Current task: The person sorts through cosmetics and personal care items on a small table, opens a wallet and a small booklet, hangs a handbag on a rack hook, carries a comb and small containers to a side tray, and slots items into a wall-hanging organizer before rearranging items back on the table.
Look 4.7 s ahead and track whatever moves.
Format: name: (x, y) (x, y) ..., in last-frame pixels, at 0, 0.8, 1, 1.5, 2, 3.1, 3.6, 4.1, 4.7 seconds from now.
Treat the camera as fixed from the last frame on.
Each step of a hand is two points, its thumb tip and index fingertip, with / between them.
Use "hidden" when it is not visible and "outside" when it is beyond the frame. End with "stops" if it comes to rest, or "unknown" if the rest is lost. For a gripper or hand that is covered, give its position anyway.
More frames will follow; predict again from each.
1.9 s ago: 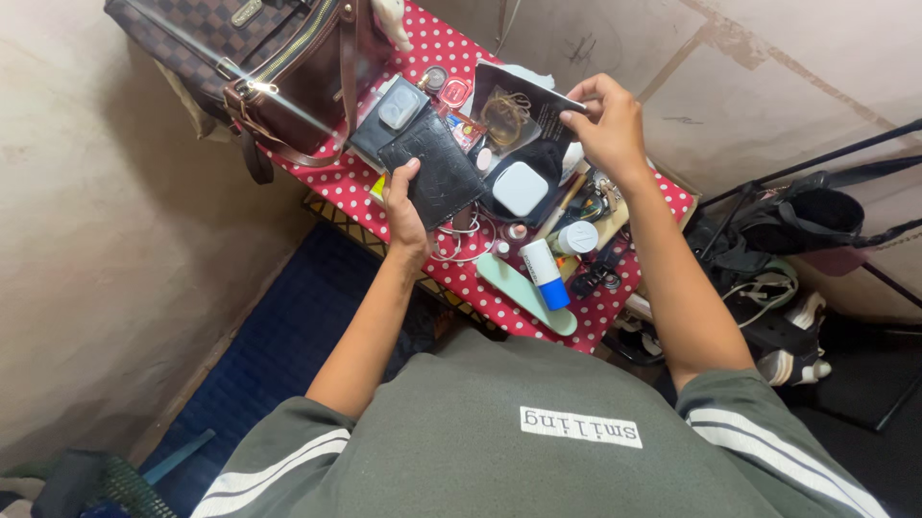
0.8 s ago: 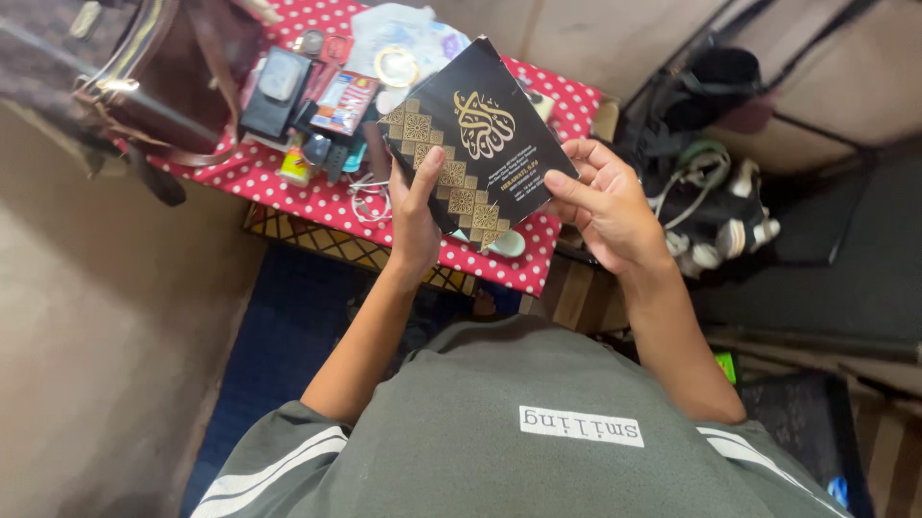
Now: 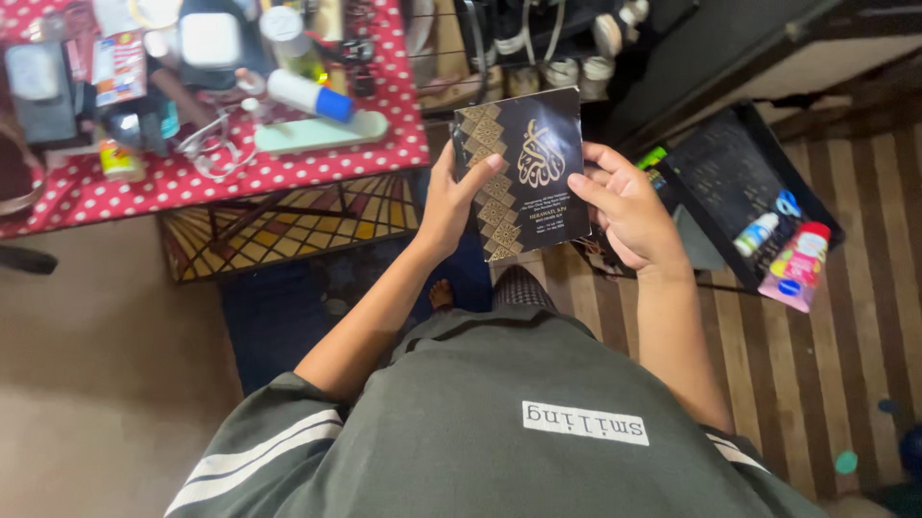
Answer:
black leather wallet: hidden (649, 164) (637, 160) (648, 157) (673, 171) (693, 164) (698, 160) stops
black booklet with gold calligraphy: (521, 173) (742, 160) (716, 161) (703, 180) (711, 178) (730, 151) hidden hidden hidden
white bottle with blue cap: (308, 95) (308, 95) (308, 95) (308, 95) (308, 95) (308, 95) (308, 95) (308, 95) (344, 99)
yellow-green bottle with white cap: (292, 43) (292, 43) (292, 43) (292, 43) (292, 43) (292, 43) (292, 43) (292, 43) (323, 34)
left hand: (497, 158)/(493, 135) (645, 150)/(645, 139) (631, 148)/(632, 141) (647, 145)/(646, 138) (669, 165)/(671, 154) (662, 178)/(663, 150) (663, 126)/(660, 122) (381, 118)/(386, 93) (327, 116)/(344, 85)
right hand: (574, 176)/(565, 155) (763, 189)/(770, 175) (733, 186)/(740, 175) (704, 193)/(712, 185) (710, 194)/(724, 192) (693, 174)/(696, 175) (697, 115)/(720, 97) (408, 42)/(409, 9) (299, 54)/outside

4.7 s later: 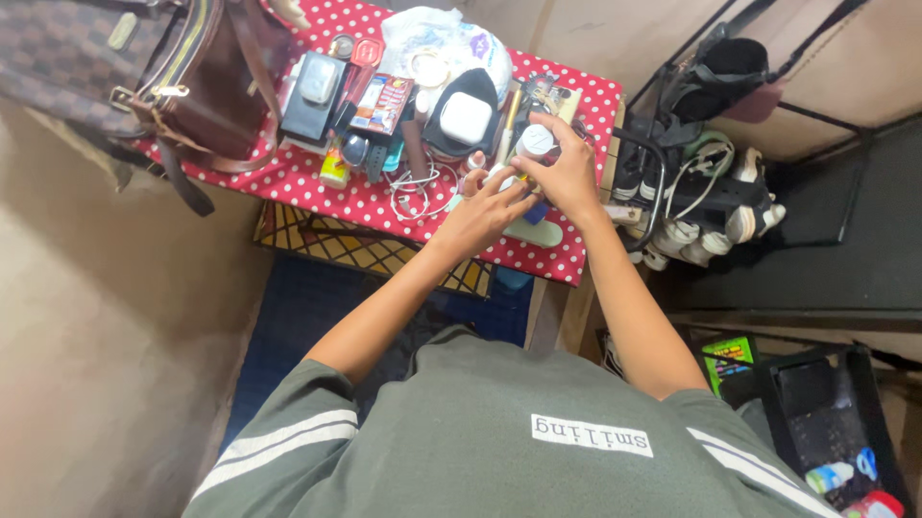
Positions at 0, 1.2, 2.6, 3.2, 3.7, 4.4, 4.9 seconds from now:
white bottle with blue cap: (524, 201) (784, 412) (842, 416) (827, 424) (814, 418) stops
yellow-green bottle with white cap: (534, 145) (819, 479) (872, 456) (856, 454) stops
small white bottle with blue label: (830, 476) (830, 476) (830, 476) (830, 476) (816, 426) (810, 458) (821, 458)
left hand: (506, 212)/(535, 195) (802, 459)/(800, 417) (833, 428)/(854, 411) (810, 430)/(839, 418) (795, 423)/(824, 412) (790, 418)/(818, 407) (787, 411)/(814, 395)
right hand: (517, 162)/(533, 117) (860, 489)/(885, 480) (858, 452)/(894, 455) (830, 445)/(865, 450) (820, 437)/(843, 442) (805, 460)/(837, 462) (809, 460)/(867, 464)

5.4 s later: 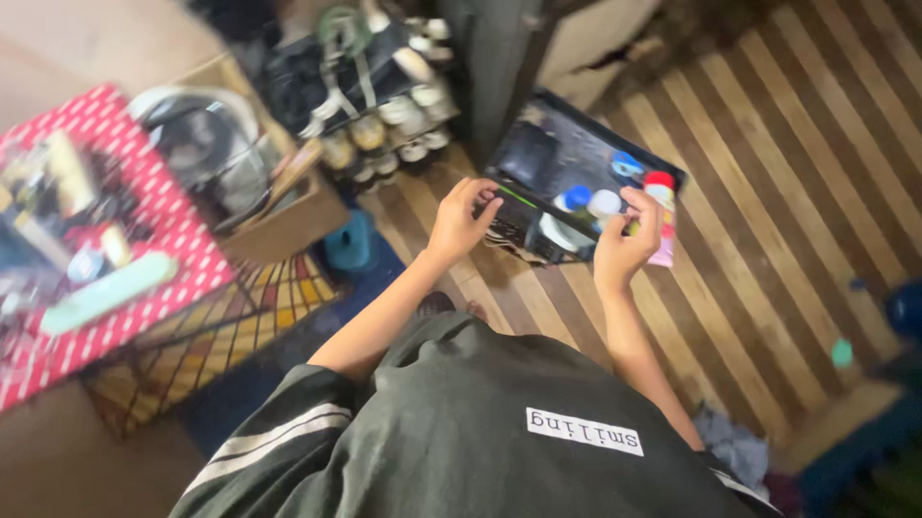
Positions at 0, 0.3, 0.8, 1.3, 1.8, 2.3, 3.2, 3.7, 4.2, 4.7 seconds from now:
white rounded square case: hidden outside outside outside outside outside (506, 294) (536, 244) (538, 201) (530, 206)
black folded face mask: hidden outside outside outside outside outside (478, 284) (514, 237) (525, 194) (524, 193)
left hand: (497, 204)/(493, 188) (361, 203)/(354, 194) outside outside outside outside (461, 285)/(470, 274) (503, 240)/(499, 221) (514, 208)/(519, 197) (514, 221)/(514, 208)
right hand: (624, 218)/(627, 193) (444, 175)/(435, 166) (33, 189)/(15, 173) outside outside outside (506, 297)/(509, 277) (537, 248)/(547, 235) (539, 203)/(551, 192) (528, 210)/(537, 197)

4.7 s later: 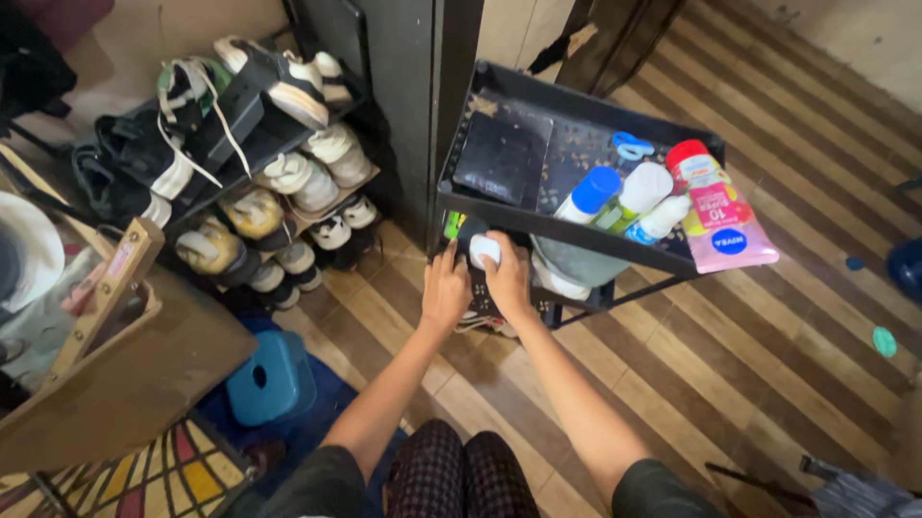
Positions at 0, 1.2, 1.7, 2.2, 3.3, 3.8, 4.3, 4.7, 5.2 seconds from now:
white rounded square case: (484, 250) (438, 243) stops
left hand: (465, 276)/(462, 258) (436, 368)/(441, 336) outside unknown
right hand: (483, 256)/(490, 234) (463, 297)/(464, 265) (223, 382)/(215, 343) outside unknown

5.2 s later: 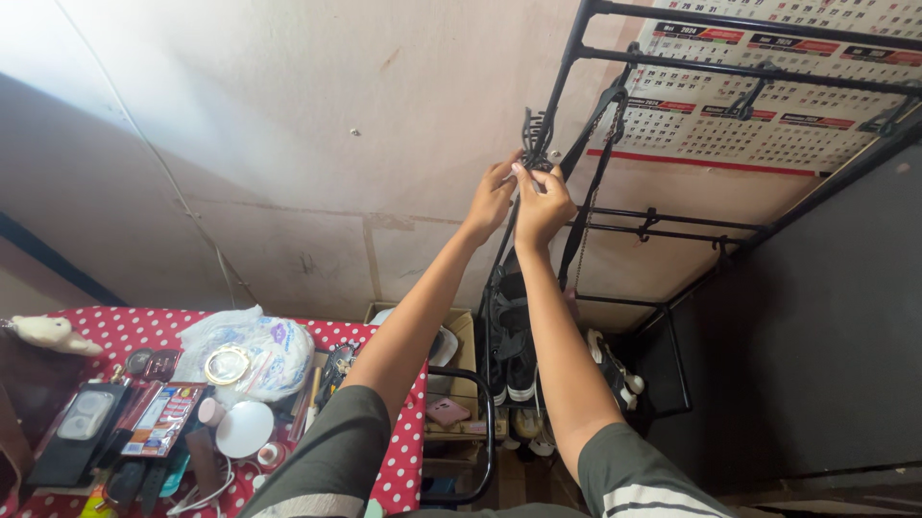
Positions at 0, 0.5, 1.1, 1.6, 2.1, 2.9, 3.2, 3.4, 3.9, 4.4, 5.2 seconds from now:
gold bangle in clear packet: (226, 364) (226, 364) (226, 364) (215, 365) (232, 374) outside outside outside outside outside outside
left hand: (515, 178)/(520, 150) (516, 218)/(513, 185) (338, 402)/(332, 369) (89, 515)/(90, 492) (132, 447)/(137, 428) (419, 516)/(444, 494) outside outside outside outside outside
right hand: (516, 164)/(528, 174) (520, 178)/(531, 180) (340, 314)/(342, 316) (237, 349)/(242, 336) (253, 358)/(256, 349) outside outside outside outside outside outside

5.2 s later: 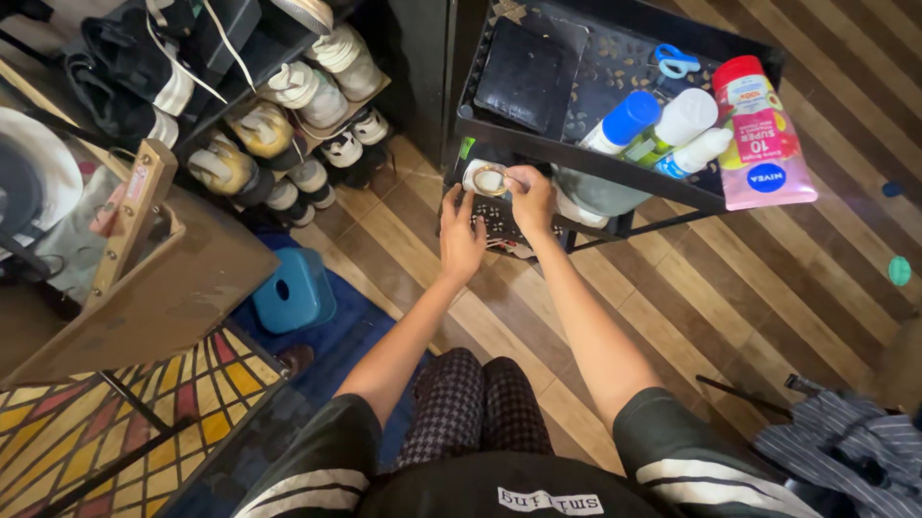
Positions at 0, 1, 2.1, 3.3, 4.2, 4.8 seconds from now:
gold bangle in clear packet: (490, 180) (468, 185) (468, 185) hidden hidden hidden
long mint green case: outside outside outside (523, 225) (533, 113) (544, 122)
left hand: (479, 219)/(470, 187) (363, 370)/(361, 337) outside (523, 268)/(516, 248) (536, 121)/(528, 112) (531, 124)/(531, 118)
right hand: (507, 182)/(509, 173) (431, 298)/(431, 275) outside (532, 333)/(576, 281) (642, 163)/(681, 129) (648, 172)/(685, 132)

